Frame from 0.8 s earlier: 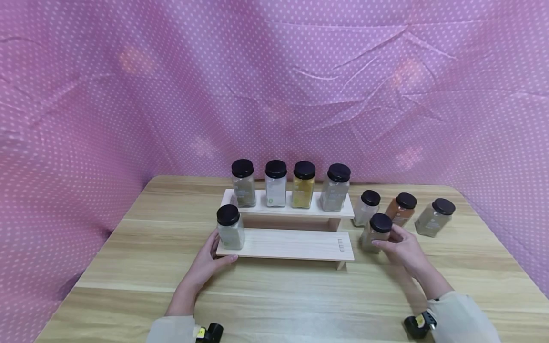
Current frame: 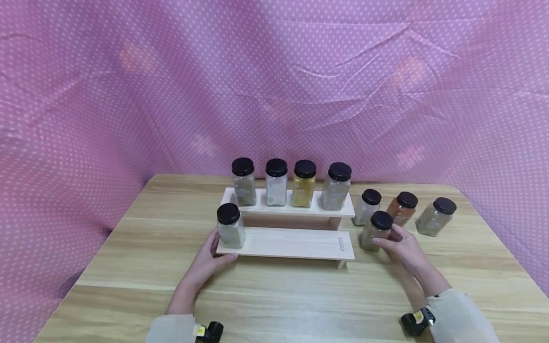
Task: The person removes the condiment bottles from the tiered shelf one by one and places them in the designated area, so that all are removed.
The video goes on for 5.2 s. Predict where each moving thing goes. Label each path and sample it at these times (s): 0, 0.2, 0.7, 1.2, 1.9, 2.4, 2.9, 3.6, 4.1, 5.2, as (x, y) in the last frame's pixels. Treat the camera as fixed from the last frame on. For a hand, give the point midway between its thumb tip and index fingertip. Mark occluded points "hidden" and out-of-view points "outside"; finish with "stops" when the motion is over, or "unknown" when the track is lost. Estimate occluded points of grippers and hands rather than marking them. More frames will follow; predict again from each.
right hand: (370, 230) (369, 230) (374, 229) (383, 231) (387, 245) (354, 246) (313, 243) (270, 239) (248, 233) (227, 225)

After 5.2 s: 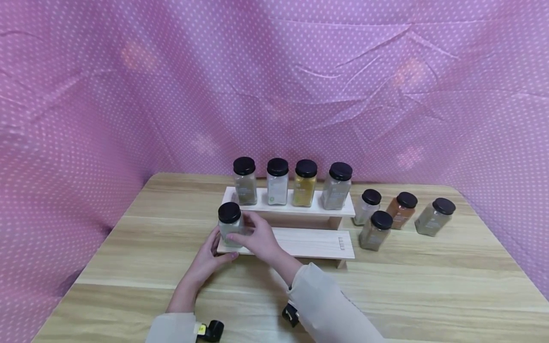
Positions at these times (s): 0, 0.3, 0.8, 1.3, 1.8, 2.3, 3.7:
pale green spice jar with black lid: (232, 225) (232, 225) (234, 226) (244, 230) (261, 236) (283, 243) (371, 252)
right hand: (228, 224) (228, 223) (231, 224) (239, 228) (256, 235) (278, 241) (368, 253)

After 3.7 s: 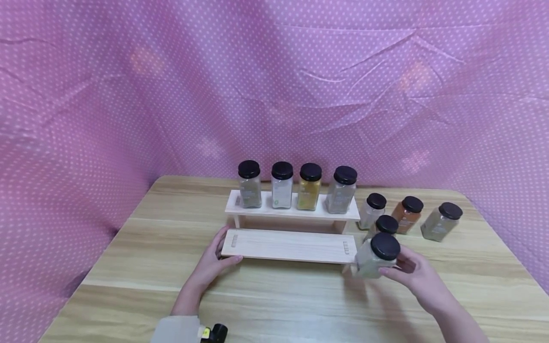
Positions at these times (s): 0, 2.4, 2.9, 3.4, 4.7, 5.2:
pale green spice jar with black lid: (377, 256) hidden (415, 241) hidden (418, 241) (418, 241)

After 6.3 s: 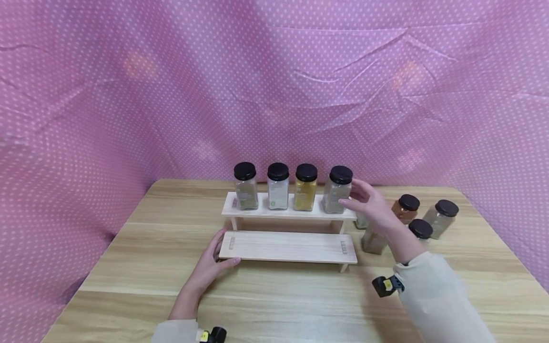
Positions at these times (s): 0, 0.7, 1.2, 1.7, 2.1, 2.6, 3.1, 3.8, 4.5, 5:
gray-beige spice jar with black lid: (337, 190) (338, 190) (339, 192) (343, 204) (346, 213) (362, 233) (392, 254) (430, 267) hidden hidden
right hand: (339, 190) (332, 187) (332, 189) (336, 201) (340, 211) (359, 231) (389, 252) (423, 264) unknown

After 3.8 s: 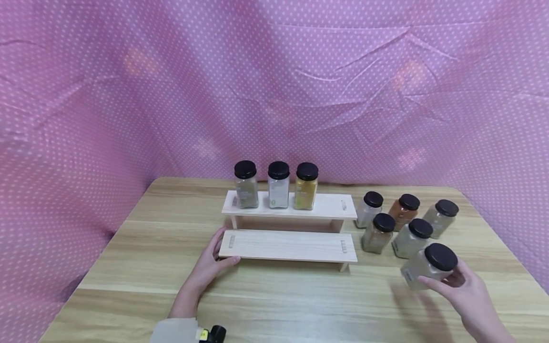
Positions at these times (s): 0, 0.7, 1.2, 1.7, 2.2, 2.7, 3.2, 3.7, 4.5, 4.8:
gray-beige spice jar with black lid: (430, 267) hidden hidden hidden (448, 245) stops

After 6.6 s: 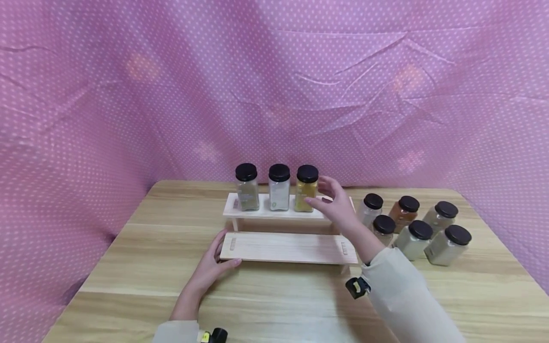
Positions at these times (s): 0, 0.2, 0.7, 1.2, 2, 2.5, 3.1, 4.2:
yellow spice jar with black lid: (306, 189) (306, 188) (306, 188) (307, 189) (314, 201) (334, 217) (368, 236) (393, 258)
right hand: (309, 188) (306, 188) (301, 187) (299, 187) (308, 200) (326, 217) (360, 232) (385, 255)

